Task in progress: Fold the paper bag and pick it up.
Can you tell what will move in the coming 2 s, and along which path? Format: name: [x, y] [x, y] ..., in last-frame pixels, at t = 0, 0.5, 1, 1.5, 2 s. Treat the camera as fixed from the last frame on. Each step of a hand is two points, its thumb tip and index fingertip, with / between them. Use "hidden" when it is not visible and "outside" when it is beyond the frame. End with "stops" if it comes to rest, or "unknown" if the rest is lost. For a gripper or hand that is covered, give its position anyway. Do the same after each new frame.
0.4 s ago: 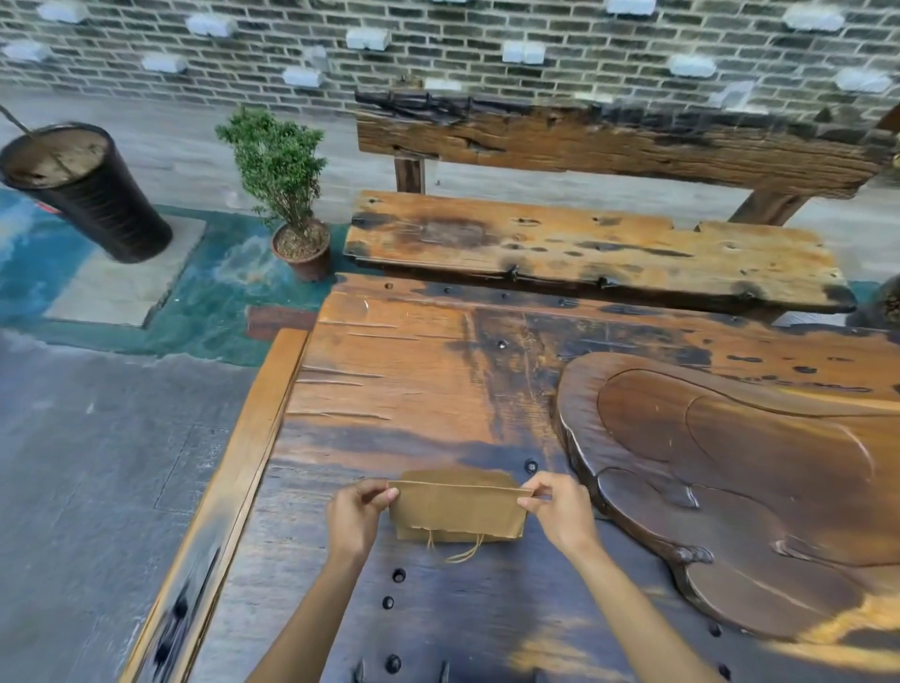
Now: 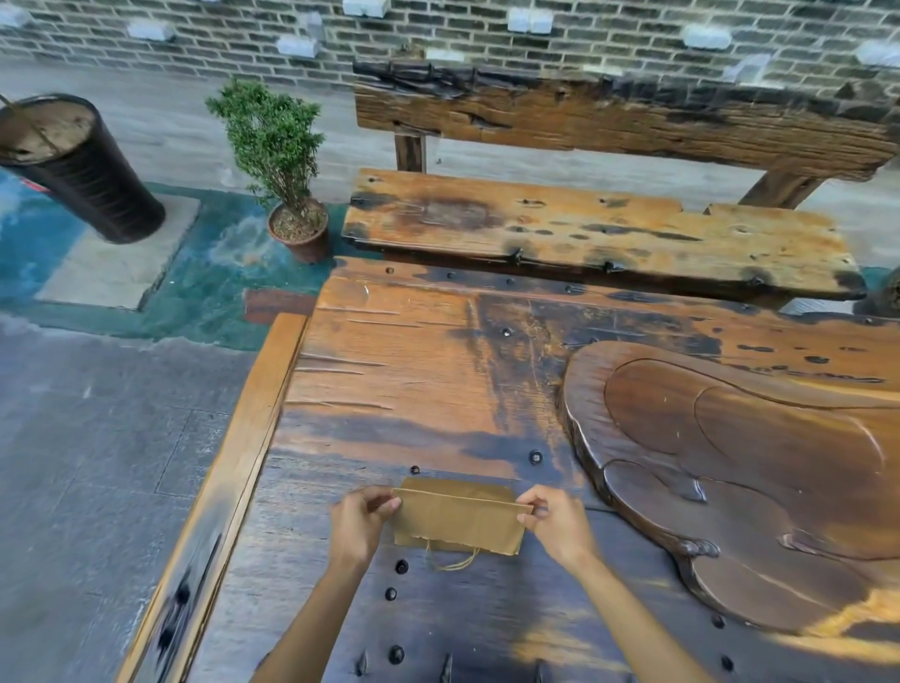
left hand: [396, 504]/[397, 498] [424, 510]/[428, 499] [421, 502]/[422, 502] [405, 504]/[407, 500] [401, 507]/[400, 509]
right hand: [526, 525]/[519, 517] [470, 511]/[469, 498] [477, 503]/[469, 507] [491, 505]/[501, 516] [502, 503]/[510, 515]

